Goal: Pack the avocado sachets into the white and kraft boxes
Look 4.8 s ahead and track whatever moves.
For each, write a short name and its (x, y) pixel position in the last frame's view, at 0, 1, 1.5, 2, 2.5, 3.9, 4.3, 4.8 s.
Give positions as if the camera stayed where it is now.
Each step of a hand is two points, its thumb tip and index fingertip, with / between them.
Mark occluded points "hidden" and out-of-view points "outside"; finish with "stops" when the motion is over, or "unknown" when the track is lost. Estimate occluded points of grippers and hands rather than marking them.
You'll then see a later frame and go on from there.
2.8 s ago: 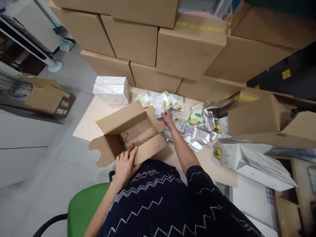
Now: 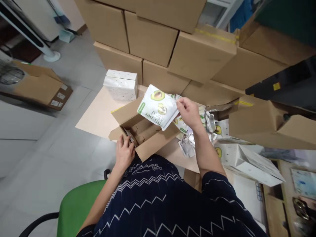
white avocado sachet: (158, 107) (137, 134) (131, 134) (131, 134) (132, 135) hidden hidden hidden
white avocado sachet: (182, 124) (182, 124) (182, 124) (181, 121) (193, 100) (137, 134) stops
white avocado sachet: (182, 104) (182, 104) (182, 104) (182, 104) hidden (181, 102) (169, 103) (188, 112)
left hand: (132, 148)/(134, 144) (134, 148)/(136, 142) (133, 148)/(138, 139) (133, 147)/(136, 141) (134, 148)/(138, 141) (132, 146)/(136, 136) stops
right hand: (178, 101)/(176, 105) (131, 123)/(131, 124) (126, 130)/(130, 137) (181, 129)/(180, 120) (197, 110)/(191, 109) (179, 111)/(182, 106) (175, 109)/(175, 104) (193, 113)/(191, 111)

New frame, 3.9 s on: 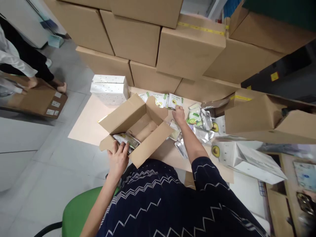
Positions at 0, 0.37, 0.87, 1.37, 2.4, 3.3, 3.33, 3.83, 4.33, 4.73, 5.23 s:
white avocado sachet: (175, 101) (164, 103) (183, 112) (176, 106) (131, 137) (131, 137) (131, 137) (130, 138) hidden hidden hidden
white avocado sachet: (161, 100) (161, 100) (161, 100) (161, 100) (161, 100) (163, 104) (166, 105) (138, 124) (127, 137) (131, 136) (133, 135)
left hand: (124, 154)/(128, 143) (124, 154)/(129, 144) (124, 153)/(129, 143) (126, 154)/(130, 143) (128, 151)/(135, 144) (126, 154)/(132, 148) (126, 154)/(133, 147) (128, 153)/(134, 146) (128, 153)/(135, 139) (130, 153)/(137, 144) (131, 151)/(137, 145)
right hand: (173, 112)/(176, 106) (170, 109)/(169, 104) (187, 114)/(185, 111) (183, 111)/(182, 107) (146, 126)/(146, 126) (168, 105)/(166, 105) (169, 102)/(168, 104) (137, 112)/(139, 116) (119, 126)/(125, 128) (154, 95)/(151, 102) (159, 111)/(166, 104)

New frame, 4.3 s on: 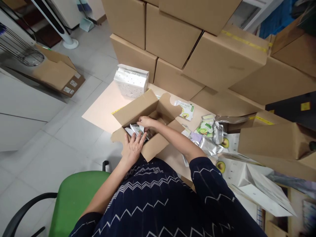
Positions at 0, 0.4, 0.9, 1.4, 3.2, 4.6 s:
white avocado sachet: (185, 110) (184, 109) (184, 108) (208, 109) (146, 125) hidden
white avocado sachet: hidden hidden hidden (185, 110) (184, 110) (148, 124)
right hand: (133, 117)/(139, 120) (179, 95)/(172, 101) (173, 112)/(181, 107) (211, 116)/(209, 110) (177, 118)/(179, 117) (156, 119)/(155, 121)

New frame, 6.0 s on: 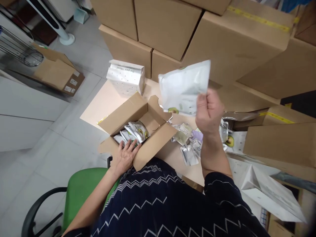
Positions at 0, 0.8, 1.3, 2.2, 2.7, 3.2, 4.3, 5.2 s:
white avocado sachet: (185, 89) (143, 128) (145, 128) hidden hidden hidden hidden hidden
white avocado sachet: (169, 119) (169, 119) (174, 133) (143, 132) (144, 129) (147, 128) hidden hidden
green avocado sachet: (210, 125) (210, 125) (210, 125) (210, 125) (210, 125) (207, 124) (147, 127) (148, 125)
pale green foil sachet: (183, 134) (183, 134) (183, 134) (183, 134) (183, 134) (183, 134) (183, 134) (176, 131)
left hand: (131, 156)/(141, 144) (136, 136)/(144, 130) (140, 134)/(145, 134) (140, 134)/(143, 135) (141, 131)/(144, 125) (141, 131)/(147, 123) (141, 131)/(144, 127) (141, 131)/(147, 128)
right hand: (202, 95)/(193, 92) (164, 108)/(161, 107) (166, 119)/(165, 117) (143, 121)/(145, 124) unknown

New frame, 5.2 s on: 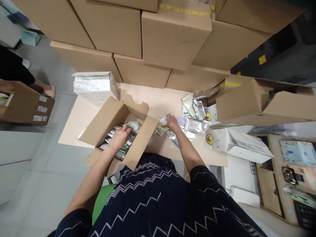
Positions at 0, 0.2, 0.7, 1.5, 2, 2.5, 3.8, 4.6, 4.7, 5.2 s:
pale green foil sachet: (162, 124) (162, 124) (163, 120) (169, 108) (128, 115) (133, 128) (136, 124) hidden hidden hidden
silver foil sachet: (195, 125) (195, 125) (195, 125) (195, 125) (195, 125) (195, 125) hidden (130, 117) (131, 121) (128, 119)
left hand: (126, 134)/(132, 130) (126, 134)/(133, 130) (127, 134)/(132, 130) (127, 134)/(132, 131) (126, 134)/(133, 131) (128, 132)/(131, 124) stops
right hand: (162, 128)/(168, 116) (163, 126)/(168, 119) (166, 121)/(168, 120) (176, 113)/(176, 109) (138, 117)/(133, 110) (133, 129)/(131, 125) unknown

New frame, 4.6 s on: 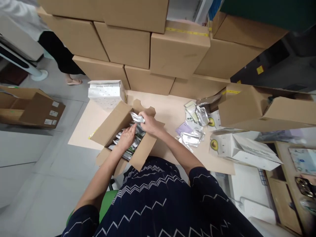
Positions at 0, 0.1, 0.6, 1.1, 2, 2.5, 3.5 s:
silver foil sachet: (138, 118) (138, 123) (135, 121) (138, 122) (139, 124) (140, 124) hidden
silver foil sachet: (186, 142) (186, 142) (186, 142) (186, 142) (178, 151) (158, 116) (134, 125)
left hand: (133, 136)/(136, 124) (133, 136)/(136, 125) (133, 136)/(136, 125) (134, 135)/(137, 123) (127, 132)/(129, 121) (134, 129)/(137, 120) (97, 151)/(95, 147)
right hand: (142, 123)/(139, 118) (140, 127)/(138, 124) (141, 121)/(139, 119) (141, 126)/(139, 123) (176, 148)/(179, 144) (166, 117)/(164, 116) (138, 121)/(138, 121)

